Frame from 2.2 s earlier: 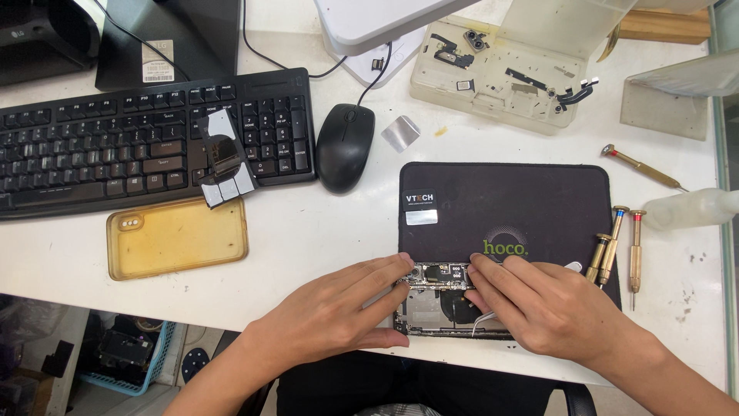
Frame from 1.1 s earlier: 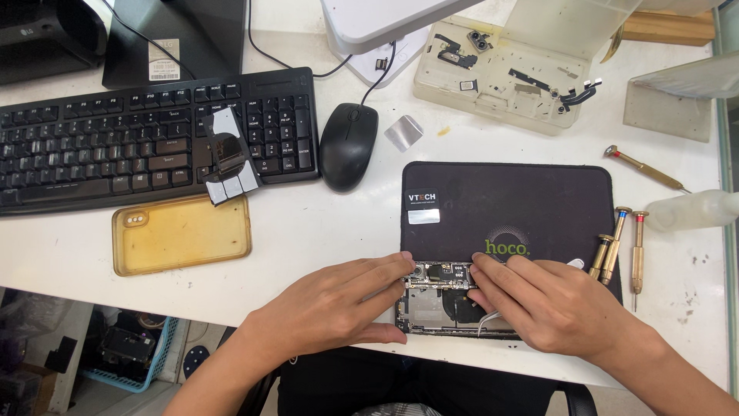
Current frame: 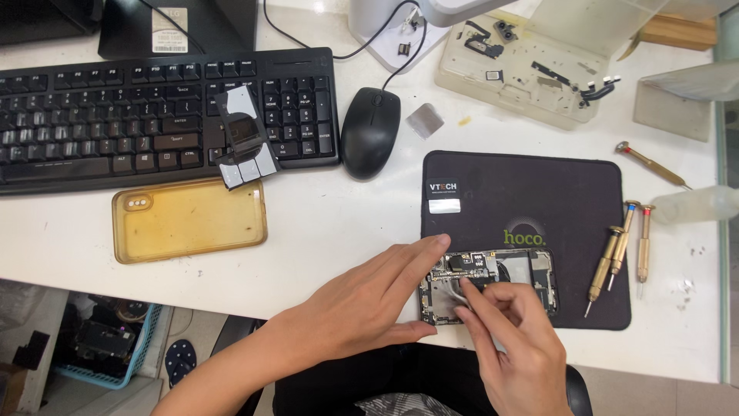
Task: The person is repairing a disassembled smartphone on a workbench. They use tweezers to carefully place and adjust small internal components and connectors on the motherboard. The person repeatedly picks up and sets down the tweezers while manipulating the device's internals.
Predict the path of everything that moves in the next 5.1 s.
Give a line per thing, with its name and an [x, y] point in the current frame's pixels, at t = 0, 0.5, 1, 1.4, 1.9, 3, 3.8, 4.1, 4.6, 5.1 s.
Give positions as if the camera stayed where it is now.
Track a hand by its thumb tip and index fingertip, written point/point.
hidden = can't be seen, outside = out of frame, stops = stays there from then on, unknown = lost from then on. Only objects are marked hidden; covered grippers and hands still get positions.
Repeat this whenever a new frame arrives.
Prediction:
curved metal tweezers: [471, 305] [457, 310] [449, 307] [451, 304] [459, 304] [494, 282] [514, 280] [517, 272] [516, 274] [506, 287]
opened smartphone chassis: [486, 285] [476, 290] [471, 289] [472, 290] [474, 291] [501, 283] [496, 289] stops
left hand: [431, 338]/[440, 237] [425, 342]/[434, 238] [422, 342]/[434, 239] [420, 343]/[436, 240] [421, 340]/[436, 256] [396, 293]/[418, 275] [442, 285]/[439, 272] [442, 289]/[439, 272] [438, 294]/[436, 272] [444, 292]/[439, 269]
right hand: [460, 312]/[462, 279] [450, 307]/[451, 284] [447, 308]/[448, 286] [451, 303]/[447, 278] [459, 308]/[461, 282] [494, 284]/[492, 256] [491, 282]/[494, 255] [489, 283]/[495, 255] [484, 285]/[499, 262] [483, 288]/[500, 273]

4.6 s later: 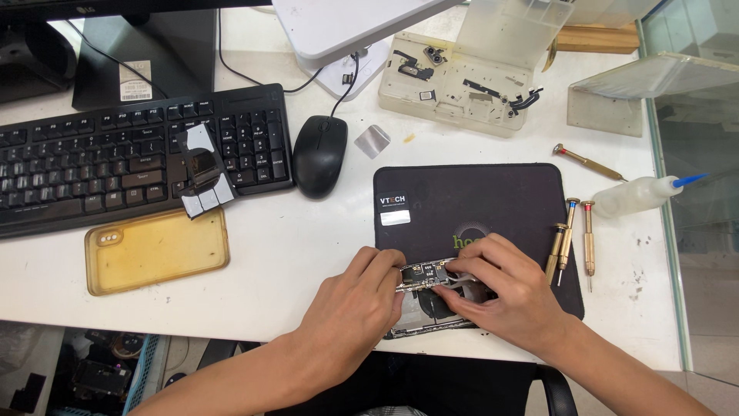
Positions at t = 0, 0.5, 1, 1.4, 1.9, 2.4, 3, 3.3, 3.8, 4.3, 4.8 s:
curved metal tweezers: [469, 277] [461, 291] [463, 289] [460, 301] [460, 308] [458, 307] [464, 300] [477, 250] [472, 268] [459, 272] [455, 269]
left hand: [396, 303]/[393, 282] [401, 300]/[394, 279] [400, 302]/[395, 285] [405, 274]/[405, 254] [414, 308]/[413, 272] [401, 303]/[411, 250] [381, 296]/[418, 270] [406, 300]/[421, 261] [406, 304]/[419, 263] [407, 306]/[411, 276] [407, 306]/[411, 278]
right hand: [442, 290]/[451, 267] [442, 294]/[453, 278] [442, 294]/[450, 273] [439, 300]/[448, 274] [437, 296]/[448, 280] [437, 296]/[450, 282] [441, 289]/[447, 274] [479, 264]/[468, 234] [476, 283]/[465, 259] stops

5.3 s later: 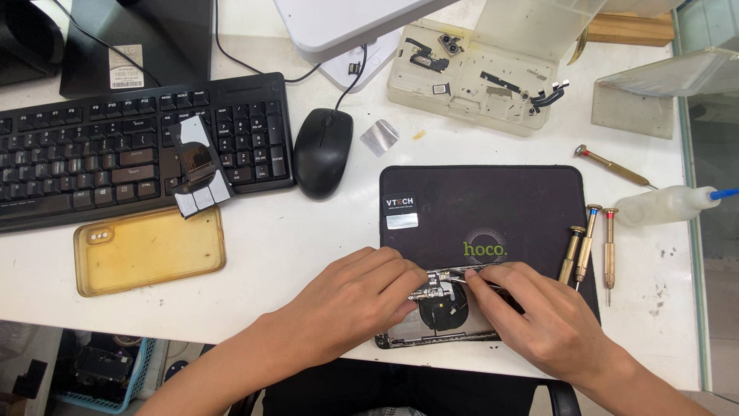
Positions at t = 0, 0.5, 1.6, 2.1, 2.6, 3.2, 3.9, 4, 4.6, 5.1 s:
curved metal tweezers: [483, 284] [476, 280] [476, 296] [468, 311] [471, 317] [464, 339] [471, 338] [471, 336] stops
left hand: [411, 314]/[416, 283] [410, 311]/[420, 282] [409, 313]/[417, 281] [411, 358]/[424, 270] [410, 358]/[423, 275] [406, 364]/[423, 250] [407, 365]/[421, 249] [407, 364]/[422, 252] [419, 309]/[416, 275] [419, 277]/[402, 271]
right hand: [479, 296]/[472, 270] [490, 295]/[473, 267] [452, 306]/[455, 278] [445, 309]/[450, 280] [449, 302]/[450, 283] [449, 310]/[452, 282] [450, 313]/[453, 286] [448, 312]/[452, 283] [445, 309]/[450, 284] [449, 311]/[450, 290]

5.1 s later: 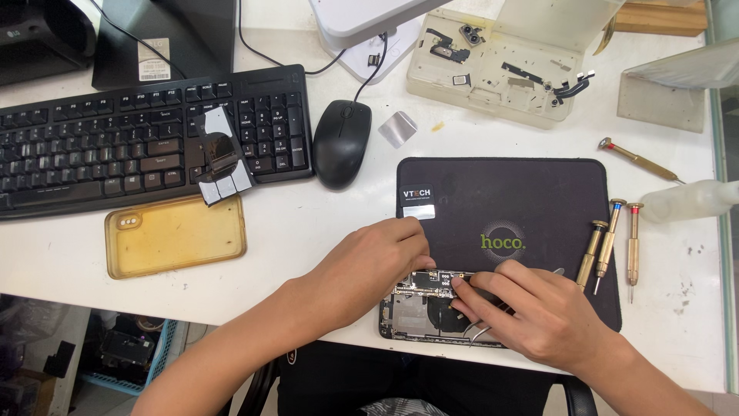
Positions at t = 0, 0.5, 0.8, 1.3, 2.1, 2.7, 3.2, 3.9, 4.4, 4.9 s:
curved metal tweezers: [486, 326] [482, 284] [457, 286] [450, 283] [452, 280] [444, 284] [490, 292] [473, 297] [471, 298] [431, 318]
left hand: [429, 269]/[412, 263] [423, 270]/[419, 263] [423, 265]/[419, 261] [422, 265]/[418, 260] [420, 268]/[415, 261] [421, 270]/[415, 263] [399, 316]/[403, 284] [408, 365]/[402, 288] [411, 358]/[407, 286] [407, 356]/[397, 250]
right hand: [459, 304]/[460, 283] [479, 302]/[470, 264] [472, 308]/[452, 273] [471, 308]/[446, 270] [467, 303]/[440, 270] [457, 306]/[441, 283] [475, 304]/[485, 275] [442, 334]/[462, 280] [446, 327]/[463, 281] [407, 309]/[413, 288]

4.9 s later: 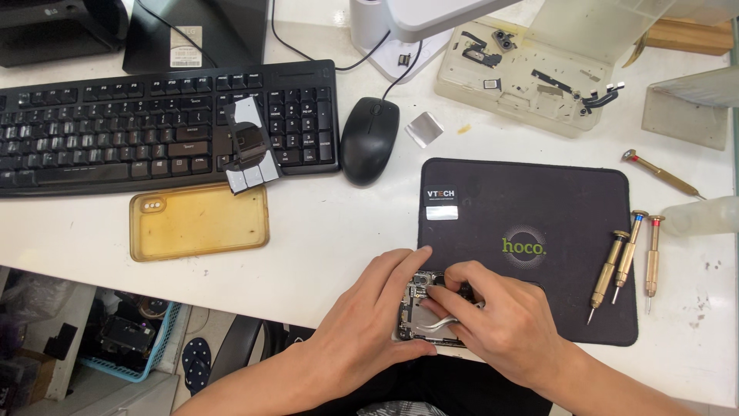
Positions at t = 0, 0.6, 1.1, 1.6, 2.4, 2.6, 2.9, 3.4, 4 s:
curved metal tweezers: [453, 319] [450, 319] [451, 325] [451, 320] [535, 328] [532, 339] [523, 328] [514, 329] [533, 314]
opened smartphone chassis: [461, 311] [463, 312] [465, 312] [466, 311] [470, 312] [472, 311] stops
smartphone motherboard: [438, 285] [433, 286] [434, 286] [435, 285] [452, 287] [457, 287] [464, 287] [460, 291] [457, 295]
left hand: [426, 356]/[422, 250] [426, 359]/[420, 235] [425, 358]/[420, 233] [427, 360]/[424, 235] [430, 357]/[432, 254] [439, 314]/[444, 267] [418, 295]/[456, 265] [446, 367]/[451, 268] [440, 371]/[450, 260]
right hand: [427, 309]/[435, 289] [427, 307]/[433, 285] [426, 304]/[434, 287] [427, 306]/[436, 286] [492, 309]/[495, 291] [491, 315]/[495, 297] [482, 311]/[491, 288] [483, 317]/[486, 290] [498, 318]/[496, 281]

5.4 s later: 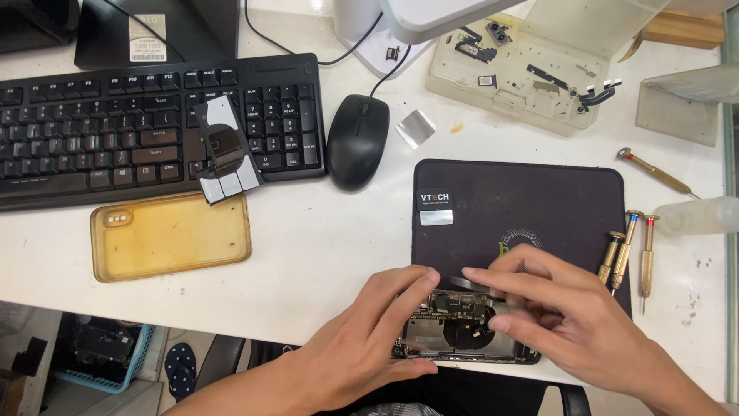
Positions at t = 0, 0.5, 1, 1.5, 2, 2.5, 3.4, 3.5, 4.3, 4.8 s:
curved metal tweezers: [493, 292] [465, 294] [460, 294] [460, 291] [461, 292] [458, 290] [459, 292] [459, 292] [504, 292] [493, 299]
left hand: [433, 379]/[434, 275] [430, 378]/[434, 279] [427, 379]/[434, 279] [426, 380]/[433, 277] [426, 379]/[434, 278] [424, 380]/[433, 276] [426, 379]/[433, 277] [426, 379]/[433, 277] [425, 376]/[431, 268] [430, 325]/[454, 273]
right hand: [495, 314]/[469, 272] [489, 309]/[467, 285] [485, 310]/[469, 290] [484, 307]/[465, 285] [488, 307]/[468, 286] [482, 306]/[464, 285] [482, 308]/[463, 285] [481, 307]/[462, 286] [487, 304]/[485, 276] [471, 315]/[475, 278]

